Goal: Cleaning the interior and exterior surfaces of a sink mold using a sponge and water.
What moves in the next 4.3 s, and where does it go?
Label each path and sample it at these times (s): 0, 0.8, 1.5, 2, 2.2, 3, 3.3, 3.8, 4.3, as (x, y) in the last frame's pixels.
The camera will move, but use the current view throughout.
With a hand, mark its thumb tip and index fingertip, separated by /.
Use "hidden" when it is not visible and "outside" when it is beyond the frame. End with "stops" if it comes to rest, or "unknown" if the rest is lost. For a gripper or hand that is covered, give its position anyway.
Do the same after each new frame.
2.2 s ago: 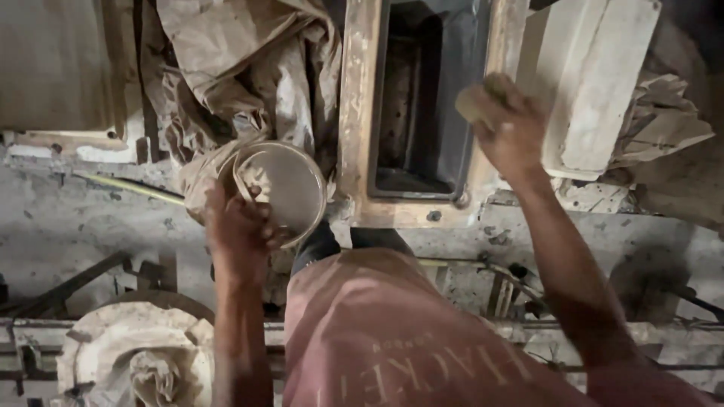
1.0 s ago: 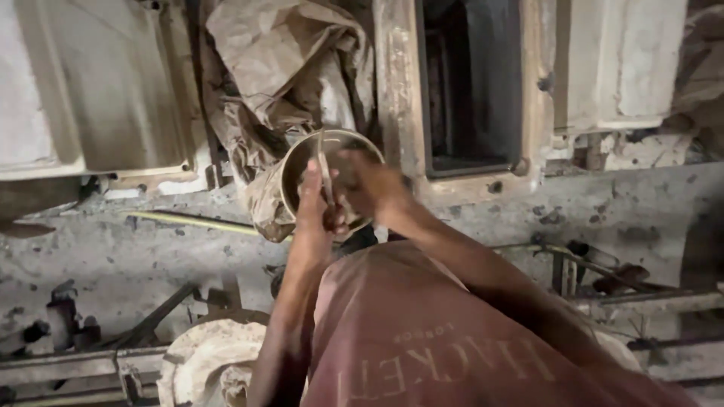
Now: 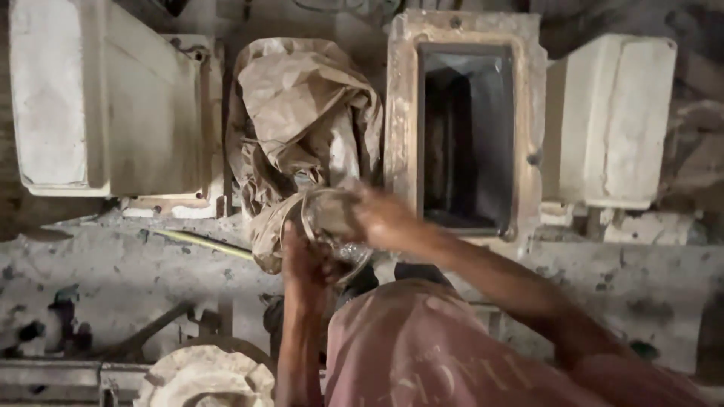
small round pail with handle: (328, 235) (356, 234) (343, 227) (348, 214) (356, 215) (326, 243) (311, 259) (313, 286) (324, 299)
yellowish-brown rectangular sponge: (337, 213) (425, 216) (535, 141) (450, 40) (501, 56) (492, 229) (429, 231) (344, 265) (344, 264)
left hand: (285, 228)/(317, 243) (303, 241)/(334, 243) (295, 235)/(328, 233) (295, 234)/(332, 231) (297, 233)/(334, 228) (281, 229)/(313, 240) (273, 243)/(306, 249) (289, 271)/(317, 279) (295, 279)/(325, 287)
right hand: (345, 216)/(338, 209) (429, 224)/(424, 212) (571, 151)/(537, 131) (451, 58)/(441, 42) (500, 62)/(486, 70) (486, 236)/(489, 227) (430, 235)/(436, 233) (345, 259)/(345, 241) (325, 254)/(323, 267)

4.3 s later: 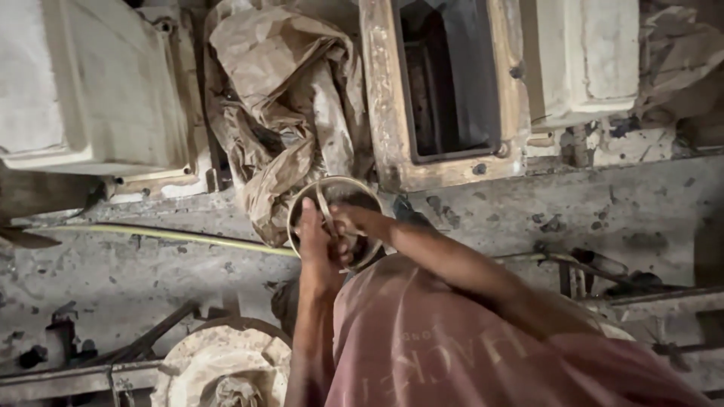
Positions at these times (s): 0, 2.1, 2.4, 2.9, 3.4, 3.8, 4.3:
small round pail with handle: (336, 224) (334, 97) (356, 54) (356, 54) (352, 32) (348, 50) (328, 63)
yellowish-brown rectangular sponge: (348, 217) hidden (438, 3) (494, 42) outside (449, 61) (437, 50)
left hand: (304, 206)/(335, 214) (285, 135)/(315, 133) (305, 51)/(330, 65) (320, 26)/(331, 50) outside/(330, 32) (303, 27)/(332, 52) (283, 35)/(311, 62)
right hand: (329, 209)/(328, 223) (405, 19)/(400, 22) outside outside outside (461, 64)/(454, 59) (460, 43)/(456, 37)

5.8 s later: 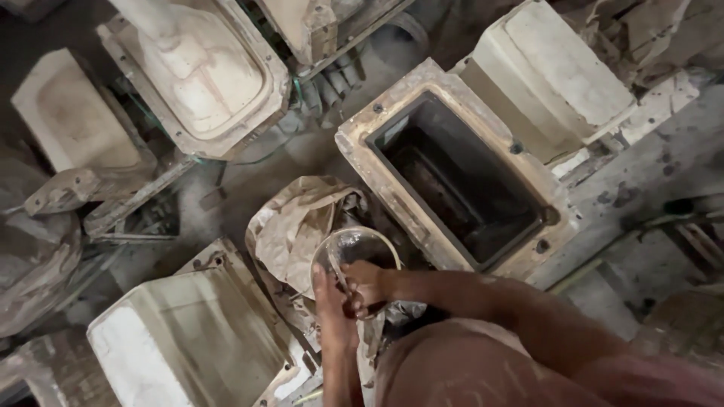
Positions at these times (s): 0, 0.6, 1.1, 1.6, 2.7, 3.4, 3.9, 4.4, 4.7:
small round pail with handle: (355, 270) (365, 284) (348, 267) (354, 252) (365, 257) (382, 262) (398, 261) (395, 266) (399, 270)
yellowish-brown rectangular sponge: (356, 275) (362, 279) (361, 273) (472, 219) (484, 230) (542, 162) (462, 216) (485, 248) (467, 218)
left hand: (315, 269)/(347, 267) (319, 273)/(353, 277) (317, 252)/(343, 263) (321, 258)/(341, 256) (343, 283)/(366, 274) (355, 276)/(380, 275) (368, 280)/(394, 274) (374, 295)/(395, 284) (382, 300)/(400, 290)
right hand: (342, 295)/(343, 301) (350, 301)/(347, 293) (347, 289)/(347, 267) (474, 225)/(478, 217) (496, 226)/(497, 225) (535, 142)/(488, 169) (457, 227)/(458, 222) (488, 257)/(500, 253) (461, 224)/(470, 219)

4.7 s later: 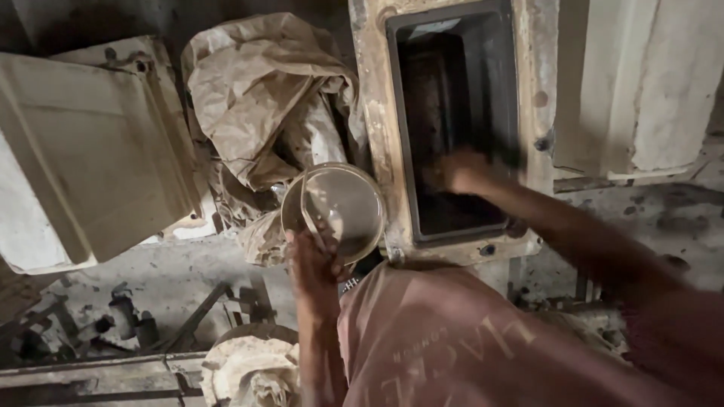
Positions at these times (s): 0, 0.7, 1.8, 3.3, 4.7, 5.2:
small round pail with handle: (333, 215) (319, 242) (280, 305) (325, 259) (333, 260) (329, 237)
yellowish-brown rectangular sponge: (439, 174) (450, 229) (314, 254) (415, 78) (491, 120) (433, 48)
left hand: (296, 240)/(323, 234) (282, 253)/(314, 249) (257, 293)/(290, 297) (272, 281)/(313, 268) (280, 283)/(318, 267) (284, 264)/(321, 252)
right hand: (429, 177)/(442, 176) (456, 235)/(443, 219) (292, 249)/(299, 260) (398, 93)/(386, 78) (497, 135)/(486, 110) (449, 65)/(430, 28)

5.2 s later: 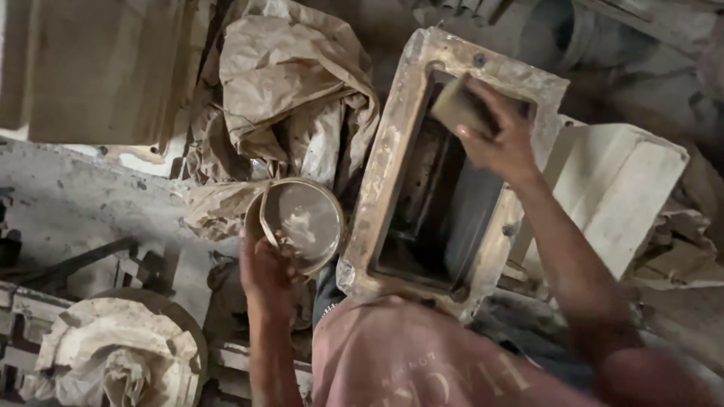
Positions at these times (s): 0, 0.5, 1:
small round pail with handle: (294, 226) (294, 228) (269, 226)
yellowish-brown rectangular sponge: (463, 109) (464, 93) (461, 250)
left hand: (239, 231)/(278, 237) (240, 221)/(277, 224) (212, 204)/(255, 216)
right hand: (470, 128)/(467, 93) (472, 117)/(469, 110) (444, 259)/(464, 249)

